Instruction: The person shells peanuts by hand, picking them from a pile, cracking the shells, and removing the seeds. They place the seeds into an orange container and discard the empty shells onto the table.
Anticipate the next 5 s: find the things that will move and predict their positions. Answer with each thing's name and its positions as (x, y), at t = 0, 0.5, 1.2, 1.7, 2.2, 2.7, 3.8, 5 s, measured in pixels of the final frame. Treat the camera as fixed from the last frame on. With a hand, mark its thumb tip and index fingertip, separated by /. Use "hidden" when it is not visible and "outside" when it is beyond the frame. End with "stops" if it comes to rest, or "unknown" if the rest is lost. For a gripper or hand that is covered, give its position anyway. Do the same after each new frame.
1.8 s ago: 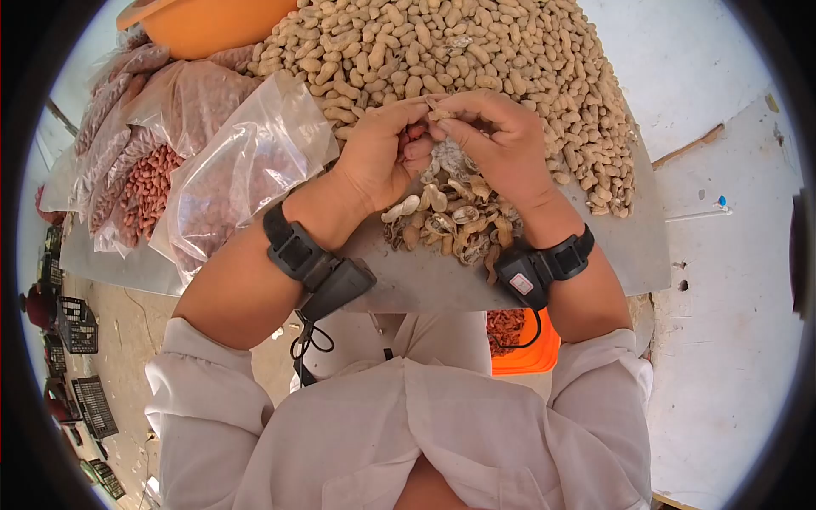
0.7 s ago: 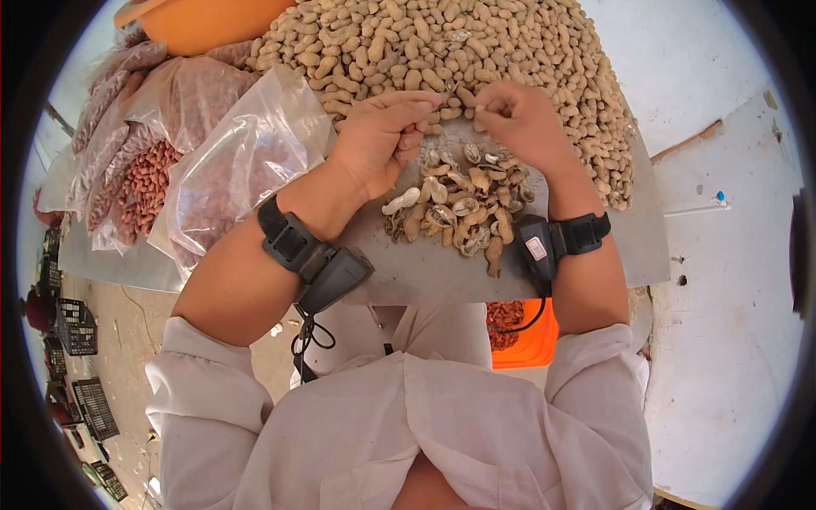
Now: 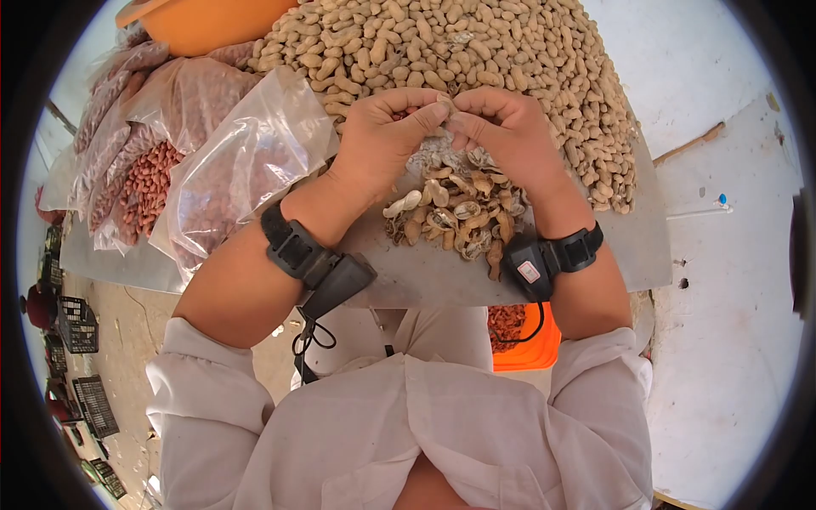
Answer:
handful of red peanut kernels: (400, 115) (402, 114) (408, 122) (412, 127) (409, 127) (383, 117) (403, 113) hidden
tan peanut pod: (447, 108) (444, 108) (444, 94) (427, 110) (433, 104) hidden hidden hidden
left hand: (441, 108)/(447, 102) (440, 102)/(446, 106) (426, 90)/(440, 96) (417, 97)/(427, 104) (414, 104)/(420, 111) (395, 91)/(409, 85) (442, 107)/(446, 101) (427, 98)/(438, 98)
right hand: (455, 119)/(452, 117) (447, 120)/(445, 125) (459, 101)/(443, 101) (442, 122)/(435, 107) (454, 118)/(448, 101) (469, 137)/(465, 132) (456, 117)/(447, 100) (458, 106)/(449, 90)

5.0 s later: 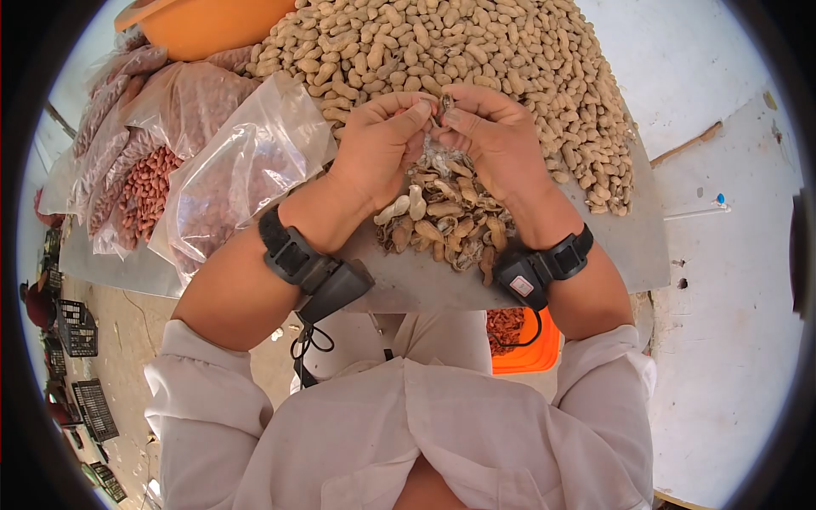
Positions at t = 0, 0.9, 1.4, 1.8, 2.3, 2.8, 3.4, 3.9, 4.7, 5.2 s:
tan peanut pod: hidden hidden (440, 133) (443, 121) (448, 119) (446, 118) (446, 114) (455, 124) hidden hidden
left hand: (424, 104)/(435, 103) (417, 110)/(425, 125) (408, 105)/(435, 108) (416, 102)/(435, 102) (444, 120)/(452, 119) (442, 123)/(451, 128) (426, 105)/(439, 118) (425, 109)/(426, 130) (407, 93)/(426, 104) (413, 97)/(429, 104)
right hand: (455, 111)/(446, 95) (452, 121)/(444, 101) (467, 139)/(454, 131) (452, 131)/(447, 119) (448, 132)/(446, 111) (441, 135)/(436, 111) (455, 126)/(445, 105) (456, 134)/(446, 110) (486, 131)/(482, 116) (487, 105)/(485, 96)

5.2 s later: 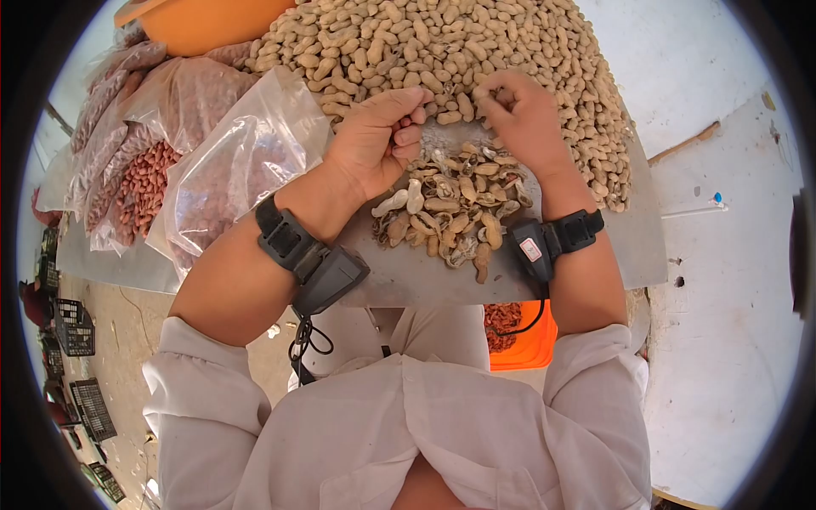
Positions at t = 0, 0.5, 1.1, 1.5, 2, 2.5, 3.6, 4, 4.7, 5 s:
handful of red peanut kernels: (399, 126) (399, 120) (398, 113) (403, 119) (410, 127) (411, 129) (412, 133) (414, 139) (401, 130) (389, 126)
tan peanut pod: (486, 94) (449, 98) (439, 104) (439, 95) (439, 97) (438, 96) (437, 101) (435, 113) (470, 96) hidden
left hand: (413, 91)/(428, 98) (437, 104)/(444, 93) (439, 105)/(448, 98) (430, 104)/(444, 98) (417, 98)/(427, 111) (415, 101)/(424, 115) (426, 103)/(425, 117) (424, 111)/(422, 127) (418, 100)/(434, 103) (402, 91)/(422, 90)
right hand: (486, 100)/(484, 92) (461, 108)/(462, 93) (449, 113)/(443, 108) (452, 104)/(443, 119) (448, 110)/(446, 98) (450, 113)/(448, 95) (449, 115)/(450, 96) (444, 129)/(439, 110) (480, 105)/(470, 87) (481, 136)/(469, 125)

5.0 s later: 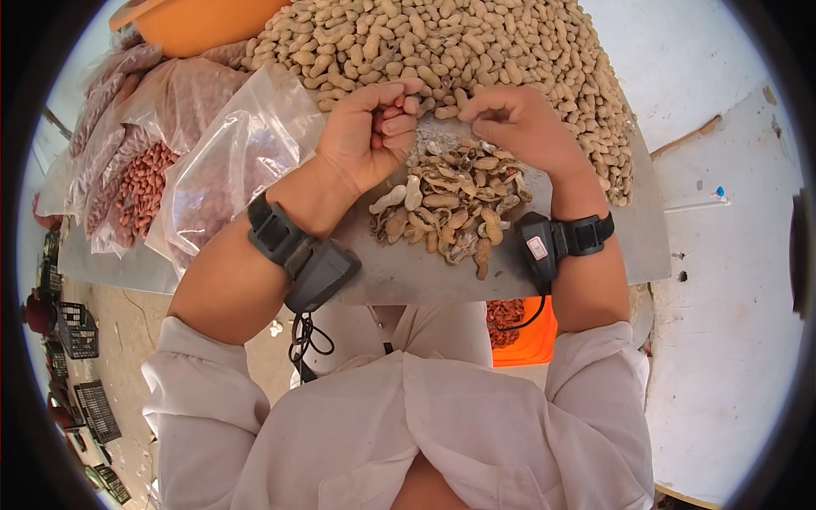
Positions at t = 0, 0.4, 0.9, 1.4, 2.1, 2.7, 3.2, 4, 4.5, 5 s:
handful of red peanut kernels: (385, 121) (387, 119) (393, 113) (398, 106) (392, 97) (410, 120) (403, 120) (400, 121) (398, 115) (394, 110)
tan peanut pod: hidden hidden (471, 87) (439, 97) (446, 84) (425, 100) (444, 91) hidden hidden hidden
left hand: (398, 85)/(419, 84) (396, 84)/(420, 87) (428, 99)/(435, 96) (438, 103)/(439, 97) (426, 90)/(436, 89) (412, 78)/(417, 105) (411, 85)/(423, 97) (406, 85)/(428, 101) (401, 79)/(420, 94) (399, 81)/(415, 89)
right hand: (479, 130)/(467, 119) (490, 125)/(477, 117) (476, 94)/(475, 90) (450, 108)/(442, 103) (460, 89)/(447, 87) (444, 107)/(444, 94) (465, 97)/(459, 83) (446, 151)/(441, 145) (451, 147)/(439, 145) (458, 148)/(441, 149)

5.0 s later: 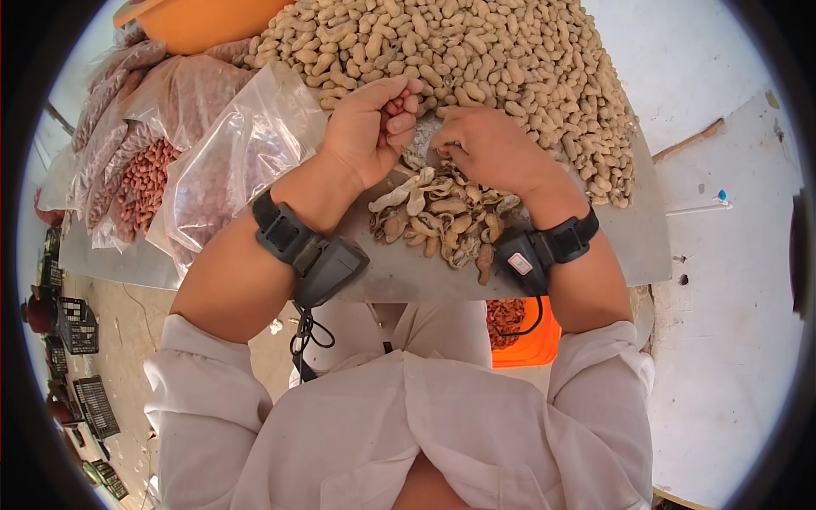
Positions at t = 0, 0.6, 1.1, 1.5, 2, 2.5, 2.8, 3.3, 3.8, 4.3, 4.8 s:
handful of red peanut kernels: (395, 108) (394, 110) (395, 111) (395, 113) (407, 127) (393, 112) (394, 116) (396, 110) (398, 104) (406, 109) (409, 113)
tan peanut pod: hidden hidden hidden hidden hidden hidden hidden (466, 97) (439, 95) (442, 105) (445, 107)
left hand: (401, 79)/(416, 88) (402, 80)/(416, 88) (405, 81)/(419, 90) (407, 83)/(420, 90) (415, 86)/(438, 108) (393, 74)/(420, 85) (397, 75)/(414, 91) (413, 88)/(425, 86) (438, 98)/(442, 92) (442, 103)/(448, 106) (446, 110)/(448, 116)
right hand: (459, 147)/(442, 148) (461, 148)/(452, 148) (452, 149)/(449, 150) (449, 148)/(445, 145) (454, 108)/(449, 94) (462, 123)/(450, 110) (463, 125)/(452, 114) (468, 103)/(463, 90) (454, 105)/(453, 92) (446, 108)/(435, 91) (441, 120)/(431, 102)

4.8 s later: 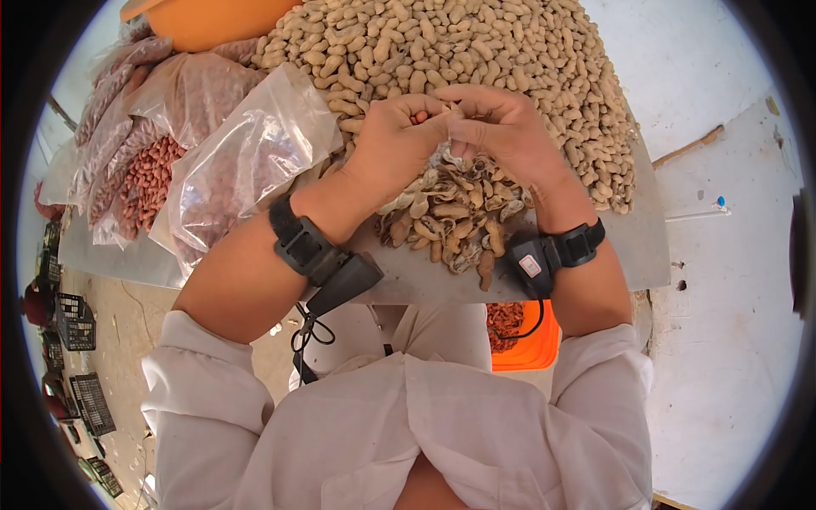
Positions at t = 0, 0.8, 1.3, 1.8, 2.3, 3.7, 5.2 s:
left hand: (455, 116)/(456, 121) (443, 101)/(448, 108) (458, 116)/(459, 124) (457, 118)/(459, 120) (444, 100)/(457, 98) (442, 99)/(455, 98) (438, 91)/(451, 106)
right hand: (450, 125)/(440, 107) (448, 122)/(447, 104) (458, 138)/(474, 124) (460, 136)/(480, 126) (460, 111)/(461, 93) (466, 101)/(455, 108) (471, 119)/(472, 116)

